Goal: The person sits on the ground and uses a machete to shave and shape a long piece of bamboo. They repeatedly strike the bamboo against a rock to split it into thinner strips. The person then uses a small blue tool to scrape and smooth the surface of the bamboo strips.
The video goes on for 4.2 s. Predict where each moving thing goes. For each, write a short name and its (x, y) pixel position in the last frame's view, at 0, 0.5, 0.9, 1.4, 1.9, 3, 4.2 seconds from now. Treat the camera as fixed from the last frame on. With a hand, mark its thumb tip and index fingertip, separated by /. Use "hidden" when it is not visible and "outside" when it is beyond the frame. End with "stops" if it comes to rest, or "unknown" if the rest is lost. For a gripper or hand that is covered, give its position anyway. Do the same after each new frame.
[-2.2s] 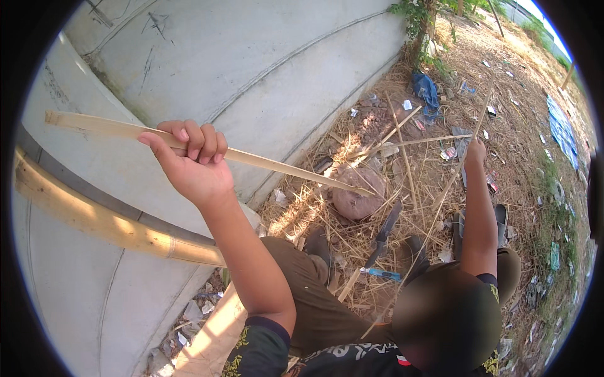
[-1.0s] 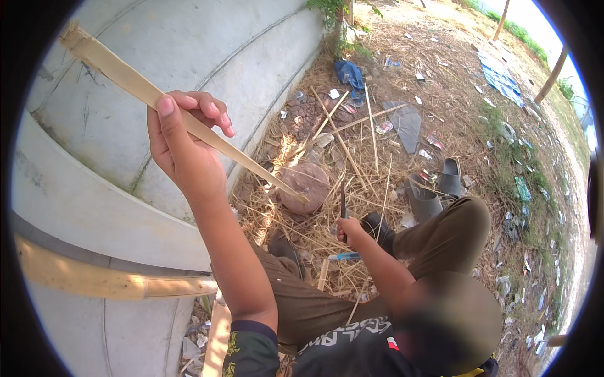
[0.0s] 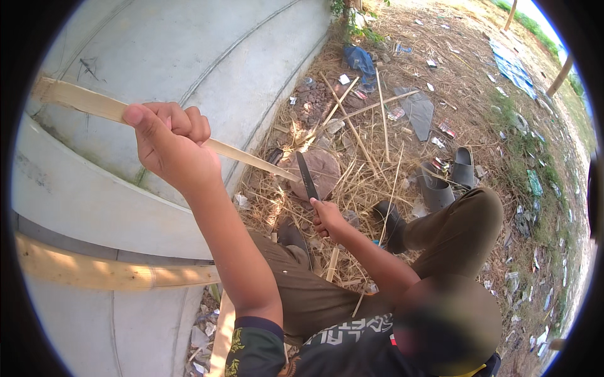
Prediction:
wide bamboo strip: (208, 144) (205, 147) (205, 147) (198, 160) (195, 169) (191, 165) (199, 155)
black machete: (309, 182) (307, 189) (319, 173) (320, 187) (310, 136) (325, 204) (309, 189)
left hand: (118, 112)/(164, 141) (119, 126)/(164, 152) (113, 124)/(158, 150) (103, 151)/(147, 169) (91, 168)/(135, 173) (91, 161)/(134, 170) (104, 137)/(144, 153)
right hand: (311, 199)/(314, 210) (310, 205)/(318, 210) (323, 185)/(325, 202) (332, 201)/(338, 218) (312, 184)/(310, 200) (324, 205)/(332, 218) (319, 209)/(322, 225)

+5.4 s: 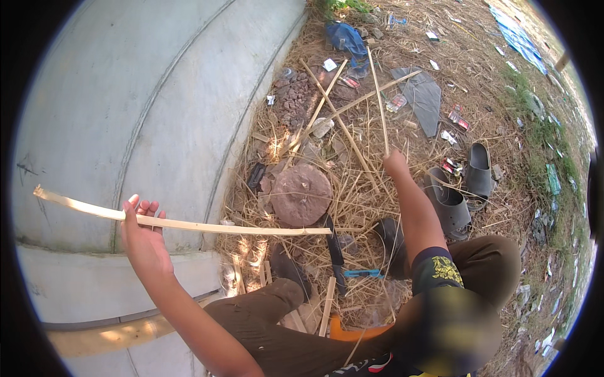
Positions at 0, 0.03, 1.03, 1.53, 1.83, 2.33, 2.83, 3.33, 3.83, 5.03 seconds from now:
wide bamboo strip: (184, 225) (184, 226) (270, 233) stops
narrow bamboo strip: (380, 102) (378, 102) (311, 130) (231, 116) (231, 61) (219, 121) (367, 227) (430, 356) hidden outside
blue utility knife: (362, 273) (362, 273) (362, 273) (354, 267) (360, 255) (381, 199) (340, 252) (408, 140) (446, 113) (393, 349)
left hand: (121, 203)/(136, 195) (125, 203)/(139, 196) (311, 195)/(320, 185) (289, 201)/(299, 192) (279, 214)/(300, 193) (283, 275)/(310, 258) (315, 275)/(324, 272) (330, 298)/(326, 297) (290, 376)/(287, 374) (328, 318)/(334, 301)
right hand: (386, 157)/(392, 155) (384, 158)/(391, 156) (345, 181)/(339, 199) (365, 273)/(363, 258) (371, 258)/(372, 253) (388, 197)/(391, 178) (353, 232)/(364, 223) (419, 150)/(417, 148) (448, 123)/(446, 123) (356, 242)/(340, 256)

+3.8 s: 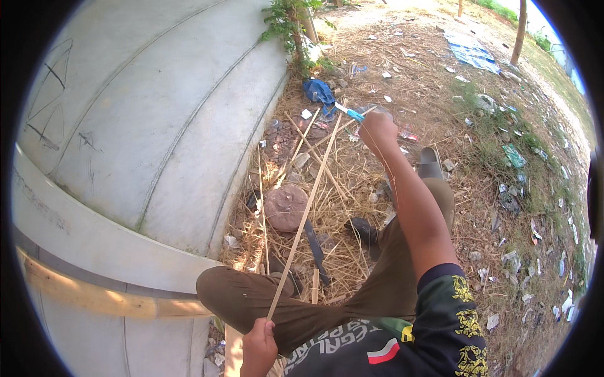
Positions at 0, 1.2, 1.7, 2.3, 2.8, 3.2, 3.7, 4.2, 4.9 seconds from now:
narrow bamboo strip: (306, 215) (231, 175) (259, 143) (233, 153) (256, 221) (247, 194) (293, 179) (339, 190) (324, 183)
blue utility knife: (355, 115) (300, 177) (332, 143) (294, 182) (327, 169) (299, 182) (301, 172) (401, 91) (303, 174)
left hand: (271, 324)/(269, 326) (294, 242)/(300, 235) (296, 241)/(306, 241) (291, 244)/(280, 231) (211, 265)/(201, 263) (257, 266)/(267, 278) (303, 242)/(314, 261) (302, 301)/(303, 319) unknown
right hand: (368, 124)/(369, 126) (291, 159)/(288, 173) (317, 125)/(306, 138) (286, 197)/(301, 196) (321, 180)/(325, 170) (295, 184)/(301, 177) (305, 170)/(310, 168) (388, 98)/(392, 106) (309, 161)/(315, 161)

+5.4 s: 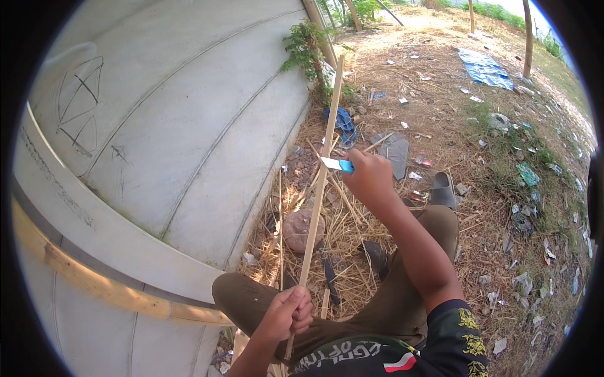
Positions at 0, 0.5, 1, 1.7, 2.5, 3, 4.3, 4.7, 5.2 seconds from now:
narrow bamboo strip: (318, 203) (323, 207) (321, 238) (283, 210) (328, 225) (261, 252) (333, 259) (250, 211) (195, 203)
blue utility knife: (345, 166) (339, 179) (410, 122) (297, 223) (359, 137) (371, 139) (396, 127) (325, 194) (313, 226)
left hand: (299, 287)/(301, 308) (300, 295)/(300, 315) (286, 320)/(290, 338) (292, 258)/(295, 269) (307, 305)/(305, 317) (260, 332)/(269, 345) (300, 347)/(302, 352) (273, 269)/(286, 271) (259, 226)/(269, 221)
right hand: (346, 165)/(351, 161) (338, 164)/(345, 163) (403, 127)/(406, 136) (305, 218)/(309, 220) (359, 148)/(360, 150) (356, 147)/(364, 155) (399, 136)/(400, 138) (308, 200)/(321, 206) (305, 246)/(308, 239)

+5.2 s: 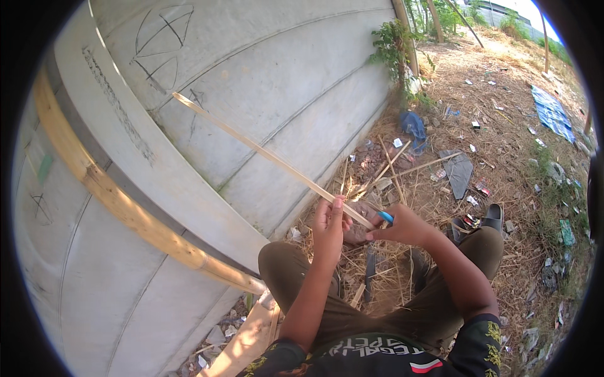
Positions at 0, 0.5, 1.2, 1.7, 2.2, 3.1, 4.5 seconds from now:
narrow bamboo strip: (278, 162) (355, 216) (351, 202) (324, 201) (297, 199) (364, 207) (395, 209)
blue utility knife: (385, 217) (422, 197) (355, 239) (377, 195) (507, 139) (381, 244) (451, 110)
left hand: (337, 201)/(345, 200) (278, 244)/(268, 230) (339, 258)/(344, 275) unknown
right hand: (373, 233)/(376, 228) (419, 211)/(423, 202) (359, 236)/(365, 228) (385, 183)/(389, 184) (494, 140)/(497, 151) (383, 241)/(387, 238) (460, 122)/(461, 126)

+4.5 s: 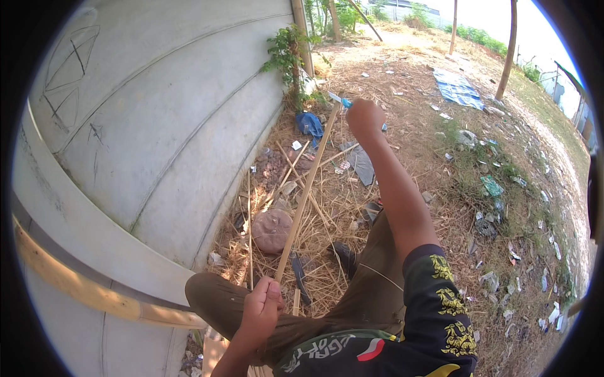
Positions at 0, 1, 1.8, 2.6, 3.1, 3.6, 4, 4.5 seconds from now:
wide bamboo strip: (250, 226) (250, 226) (247, 219) (234, 172) (219, 150) (235, 150) (231, 153) (159, 230)
narrow bamboo strip: (300, 212) (229, 223) (303, 176) stops
blue utility knife: (345, 103) (328, 155) (350, 142) (325, 150) (291, 184) (279, 207) (277, 206) (295, 193)
left hand: (277, 286)/(280, 299) (234, 314)/(241, 319) (254, 266)/(241, 269) (237, 245)/(240, 251) (251, 233)/(257, 230) (264, 233)/(267, 229) (240, 235)/(237, 223) (179, 232)/(163, 189)
right hand: (356, 113)/(357, 116) (310, 143)/(317, 153) (331, 137)/(339, 148) (309, 150)/(317, 164) (284, 194)/(292, 198) (261, 217)/(263, 219) (263, 218)/(264, 216) (285, 208)/(279, 203)

